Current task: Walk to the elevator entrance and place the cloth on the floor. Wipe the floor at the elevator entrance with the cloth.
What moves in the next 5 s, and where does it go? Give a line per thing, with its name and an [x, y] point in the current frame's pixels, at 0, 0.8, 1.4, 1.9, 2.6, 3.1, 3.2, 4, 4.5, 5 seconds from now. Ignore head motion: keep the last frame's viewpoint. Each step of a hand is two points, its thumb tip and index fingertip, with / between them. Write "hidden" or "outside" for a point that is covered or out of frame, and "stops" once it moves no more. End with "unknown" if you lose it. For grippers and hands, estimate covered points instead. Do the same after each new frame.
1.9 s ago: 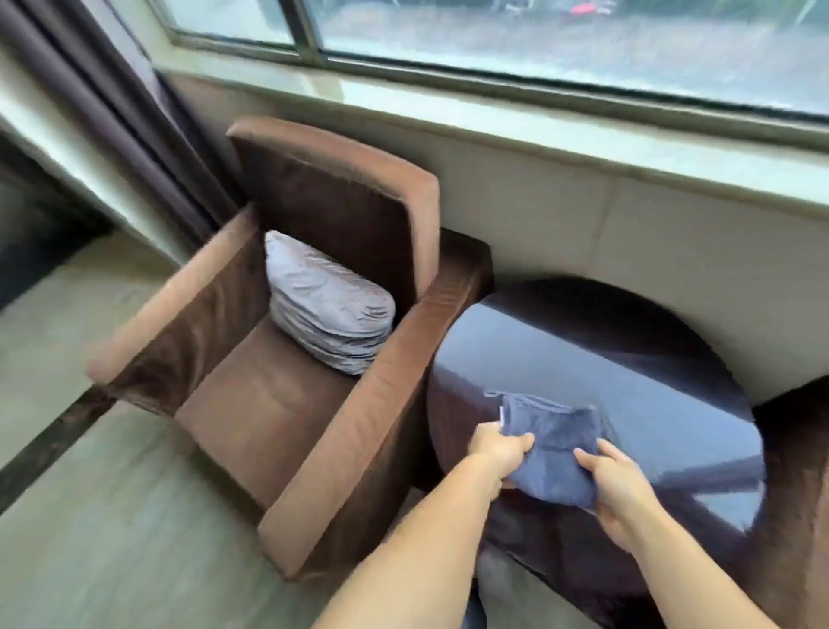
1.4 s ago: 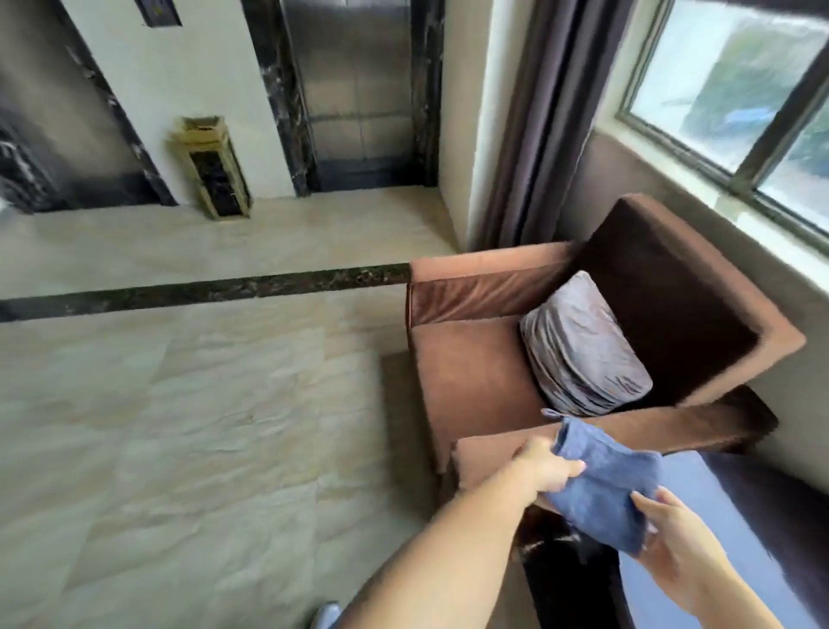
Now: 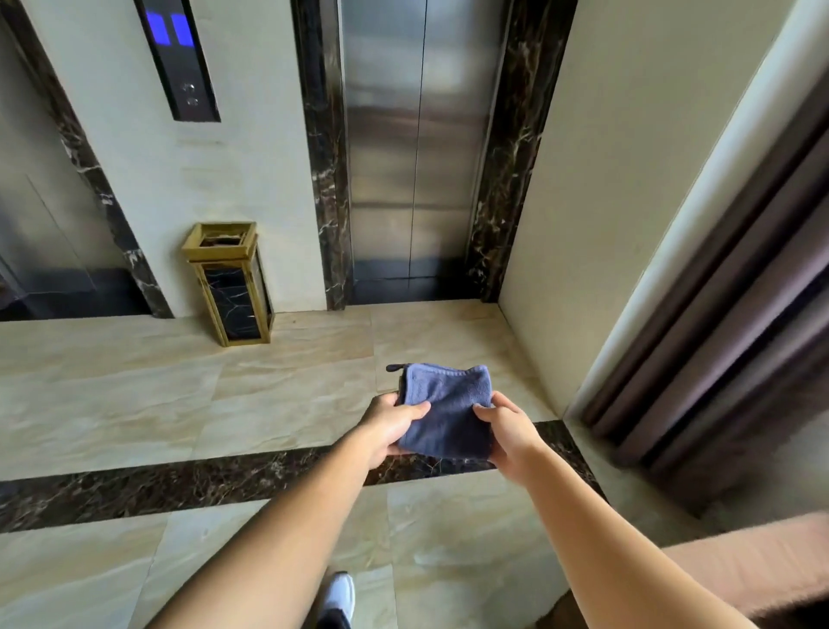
blue-gray folded cloth: [446, 410] [497, 240] [520, 220] [514, 241] [492, 312] [494, 321] [494, 324] [493, 326] [490, 312] [492, 316]
left hand: [431, 405]/[424, 403] [487, 236]/[488, 234] [513, 215]/[511, 218] [509, 239]/[506, 237] [487, 314]/[485, 315] [484, 321]/[481, 320] [478, 326]/[473, 318] stops
right hand: [474, 414]/[462, 401] [510, 244]/[507, 239] [532, 218]/[530, 220] [523, 243]/[521, 244] [500, 310]/[498, 309] [487, 325]/[490, 320] [488, 328]/[491, 324] [486, 330]/[488, 326] [484, 317]/[486, 311] [484, 314]/[488, 315]

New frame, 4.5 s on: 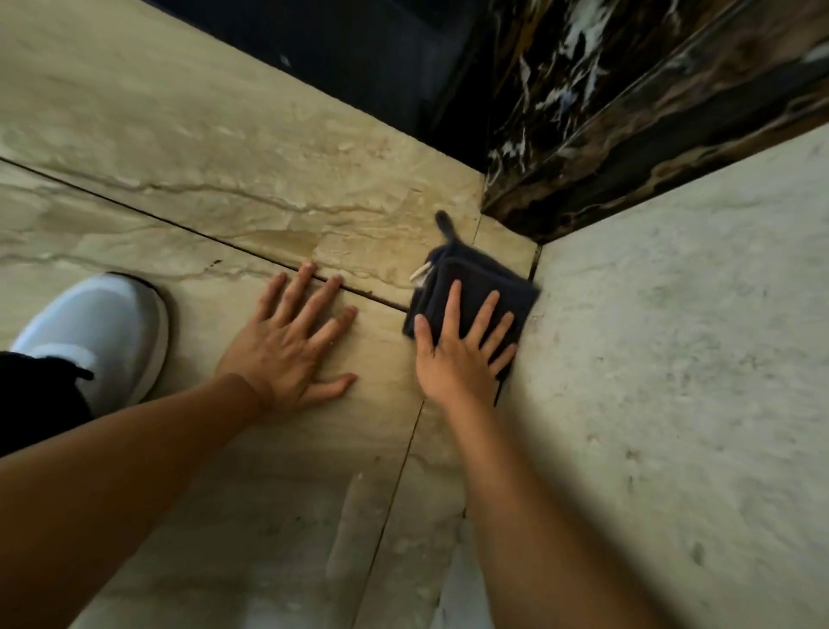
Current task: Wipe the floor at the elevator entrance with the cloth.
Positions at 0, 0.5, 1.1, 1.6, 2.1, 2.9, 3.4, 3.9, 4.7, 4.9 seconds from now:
blue-gray folded cloth: [471, 305] [462, 330] [372, 519] [473, 297] [431, 345] [396, 156] [441, 98] [428, 137] [427, 311] [454, 271]
left hand: [355, 373]/[348, 303] [352, 375]/[348, 301] [357, 372]/[350, 302] [357, 377]/[350, 300] [348, 356]/[348, 301] [327, 225]/[314, 196] [343, 226]/[332, 162] [341, 226]/[329, 168] [337, 225]/[327, 158] [364, 239]/[333, 166]
right hand: [421, 318]/[460, 283] [424, 307]/[455, 303] [325, 536]/[365, 500] [428, 306]/[464, 274] [384, 355]/[425, 318] [356, 170]/[382, 129] [401, 109]/[429, 75] [388, 149]/[416, 115] [373, 328]/[396, 307] [409, 279]/[443, 244]

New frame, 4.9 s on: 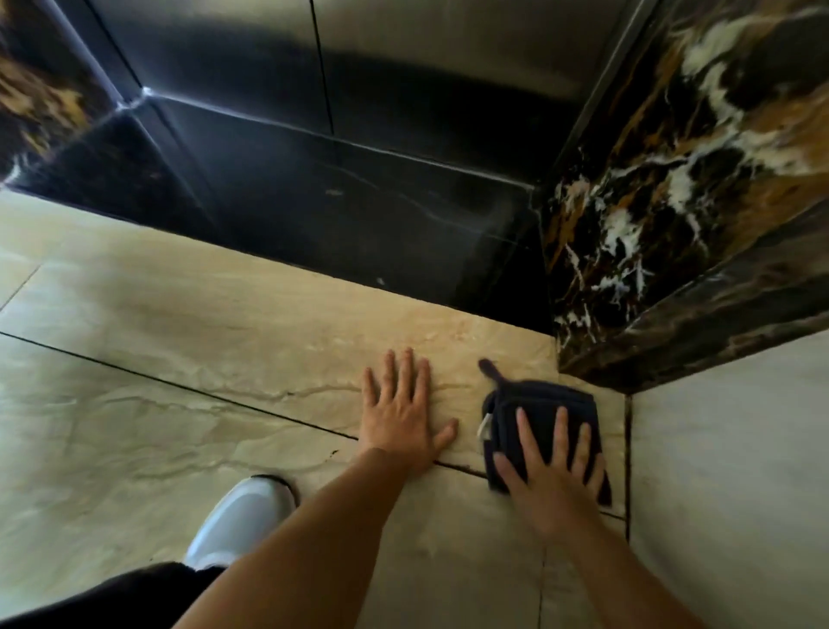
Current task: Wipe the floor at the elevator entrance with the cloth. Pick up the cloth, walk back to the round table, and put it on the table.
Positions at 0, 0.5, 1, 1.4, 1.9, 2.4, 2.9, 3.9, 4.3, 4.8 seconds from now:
blue-gray folded cloth: [545, 437] [545, 628] [568, 423] [521, 620] [535, 523] [536, 525] [522, 595] hidden hidden hidden
left hand: [455, 416]/[422, 356] [473, 439]/[429, 371] [468, 441]/[426, 372] [473, 440]/[429, 372] [493, 515]/[460, 467] [512, 567]/[494, 463] [483, 567]/[490, 539] unknown
right hand: [503, 451]/[528, 408] outside/[523, 594] [517, 422]/[548, 390] outside/[492, 588] [541, 546]/[541, 492] [541, 570]/[591, 514] [551, 607]/[559, 604] unknown

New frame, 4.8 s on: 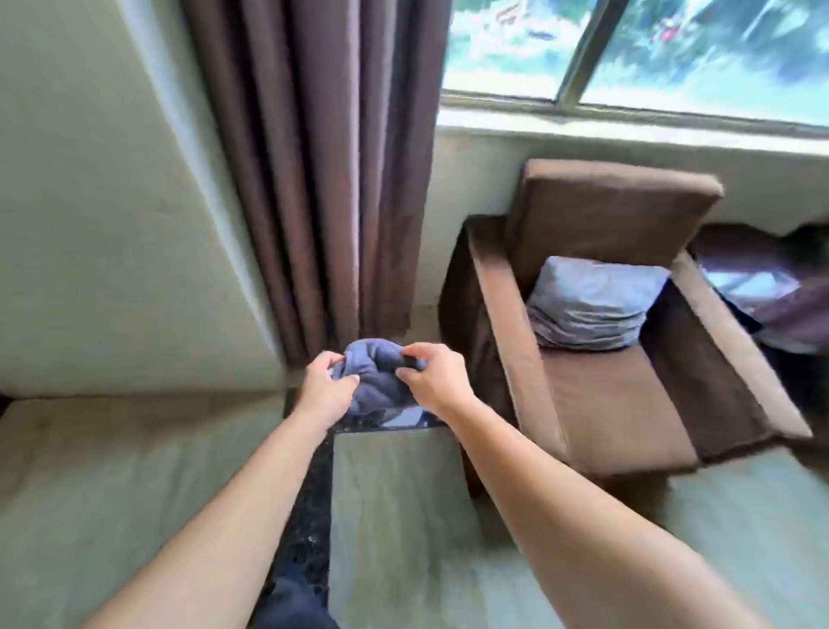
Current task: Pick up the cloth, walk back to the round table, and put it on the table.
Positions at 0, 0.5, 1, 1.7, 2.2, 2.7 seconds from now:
blue-gray folded cloth: [374, 376] [750, 435] outside outside outside outside
left hand: [353, 385]/[351, 372] [716, 420]/[712, 402] outside outside outside outside/[826, 278]
right hand: [402, 373]/[401, 355] [784, 454]/[782, 437] outside outside outside outside

